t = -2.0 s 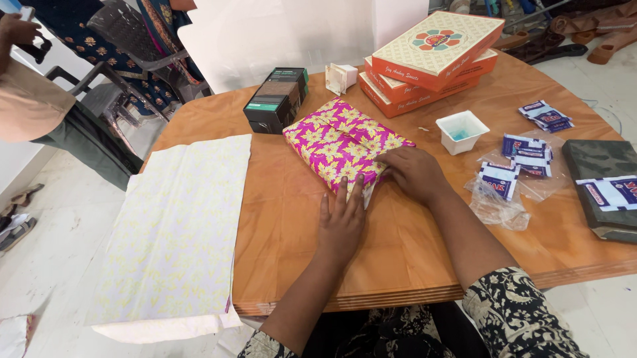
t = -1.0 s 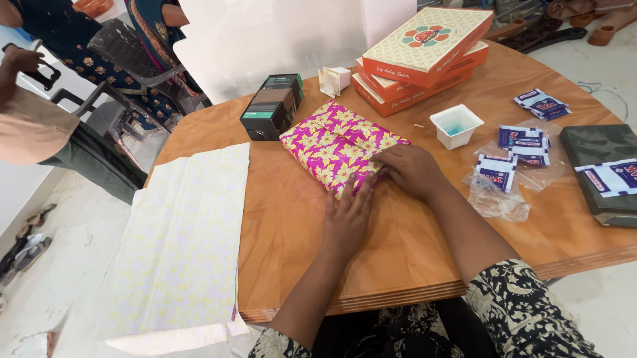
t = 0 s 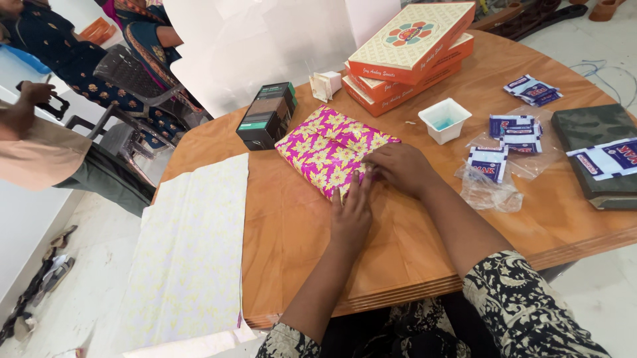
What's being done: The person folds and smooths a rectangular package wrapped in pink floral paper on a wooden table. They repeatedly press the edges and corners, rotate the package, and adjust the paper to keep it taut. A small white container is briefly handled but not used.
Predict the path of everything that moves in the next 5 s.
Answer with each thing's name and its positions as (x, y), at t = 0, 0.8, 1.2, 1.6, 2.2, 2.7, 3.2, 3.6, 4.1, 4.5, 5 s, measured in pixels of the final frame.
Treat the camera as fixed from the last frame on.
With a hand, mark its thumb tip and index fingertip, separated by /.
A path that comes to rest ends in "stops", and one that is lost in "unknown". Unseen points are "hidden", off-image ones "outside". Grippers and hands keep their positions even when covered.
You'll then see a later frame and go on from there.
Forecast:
package wrapped in pink floral paper: (336, 151) (332, 151) (330, 154) (328, 154) (328, 156) (333, 152) (329, 153) stops
left hand: (363, 202)/(360, 187) (358, 199)/(355, 195) (357, 205)/(354, 203) (361, 205)/(356, 199) (357, 211)/(351, 199) (353, 208)/(347, 201) (352, 208)/(347, 198) (355, 208)/(347, 194) (345, 208)/(343, 203) (342, 205)/(330, 193) (345, 207)/(331, 204)
right hand: (374, 172)/(367, 160) (372, 173)/(366, 161) (371, 175)/(363, 162) (370, 176)/(362, 164) (373, 177)/(368, 165) (390, 164)/(384, 157) (376, 169)/(373, 160) (372, 172)/(363, 161) stops

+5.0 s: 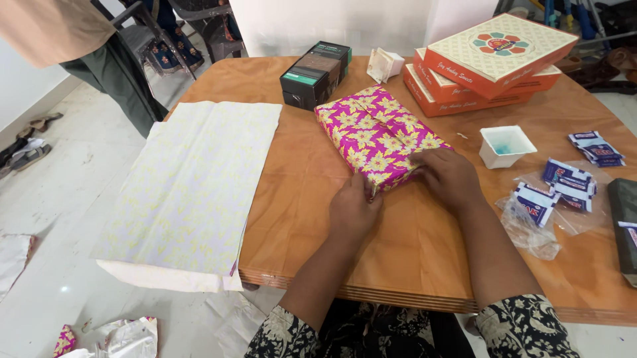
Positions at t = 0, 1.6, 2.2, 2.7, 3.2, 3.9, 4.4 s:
package wrapped in pink floral paper: (380, 136) (381, 139) (335, 141) (378, 139) (385, 138) (389, 139) (388, 143)
left hand: (380, 194)/(367, 186) (383, 203)/(376, 199) (391, 212)/(385, 209) (392, 209)/(368, 205) (388, 196)/(375, 198) stops

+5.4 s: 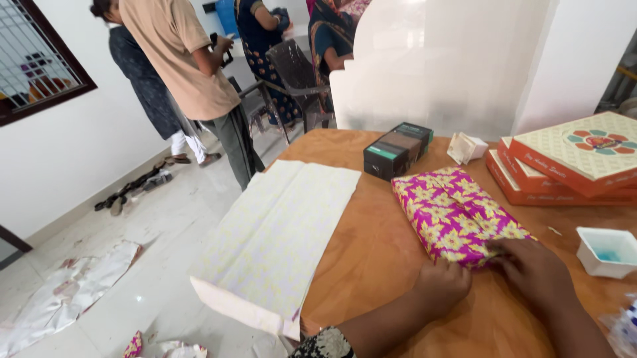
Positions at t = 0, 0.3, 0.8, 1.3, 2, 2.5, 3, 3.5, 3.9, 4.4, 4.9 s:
package wrapped in pink floral paper: (456, 214) (460, 208) (458, 204) (468, 202) (474, 200) (469, 201) (470, 202) (470, 207) stops
small white container with blue paste: (609, 252) (609, 252) (609, 252) (609, 252) (609, 252) (609, 252) (609, 252) (609, 252) (597, 241) (575, 235) (576, 235)
left hand: (458, 279)/(456, 275) (458, 269)/(454, 233) (460, 262)/(462, 227) (468, 261)/(474, 244) (472, 258)/(479, 244) (468, 258)/(478, 242) (468, 261)/(471, 241) stops
right hand: (493, 257)/(492, 242) (497, 256)/(496, 239) (498, 252)/(494, 235) (497, 252)/(497, 239) (499, 250)/(494, 242) (499, 252)/(497, 241) (495, 258)/(497, 241) (581, 242)/outside (569, 250)/(620, 239) (556, 253)/(582, 240) (555, 249)/(577, 243)

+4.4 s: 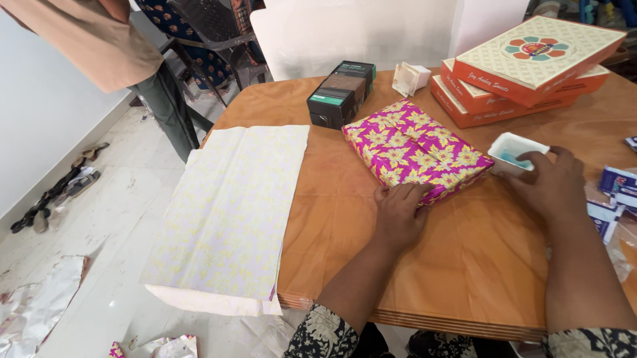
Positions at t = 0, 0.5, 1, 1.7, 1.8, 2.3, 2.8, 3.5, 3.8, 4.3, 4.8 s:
small white container with blue paste: (517, 155) (518, 155) (528, 152) (529, 153) (530, 153) (531, 152) (530, 154) (545, 155) stops
right hand: (502, 176)/(523, 159) (502, 173)/(519, 163) (507, 170)/(523, 170) (505, 171)/(521, 174) (506, 171)/(522, 174) (509, 172)/(527, 177) (518, 175)/(540, 165) (507, 162)/(500, 160) (516, 155)/(484, 182) (512, 162)/(481, 186) (505, 159)/(468, 179)

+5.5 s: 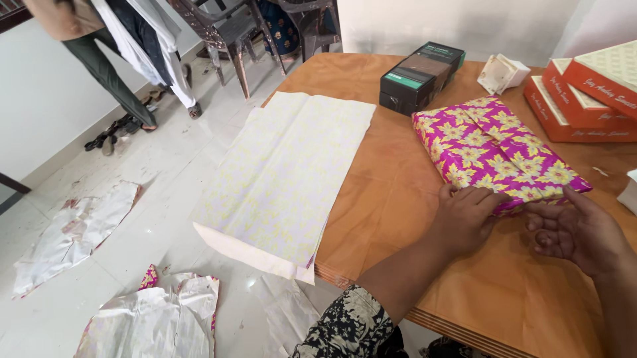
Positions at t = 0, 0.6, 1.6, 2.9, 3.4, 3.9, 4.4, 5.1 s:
right hand: (570, 188)/(522, 209) (584, 195)/(524, 218) (564, 208)/(526, 200) (555, 209)/(523, 205) (600, 204)/(558, 195) (572, 204)/(529, 201) (545, 212)/(501, 211) outside

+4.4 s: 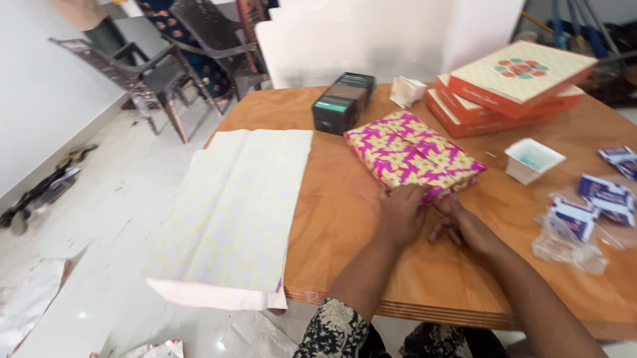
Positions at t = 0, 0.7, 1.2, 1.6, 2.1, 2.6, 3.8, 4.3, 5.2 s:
package wrapped in pink floral paper: (413, 156) (412, 155) (414, 142) (428, 146) (418, 149) stops
small white container with blue paste: (532, 160) (532, 160) (532, 160) (544, 153) (518, 159) (511, 160) (504, 163) (507, 163) (514, 160)
right hand: (455, 194)/(427, 202) (512, 167)/(520, 165) (575, 137)/(584, 134) (522, 165)/(548, 152) (509, 183)/(520, 159) (499, 181)/(503, 162) (507, 179)/(496, 171) (512, 180)/(504, 166) (516, 182)/(507, 169)

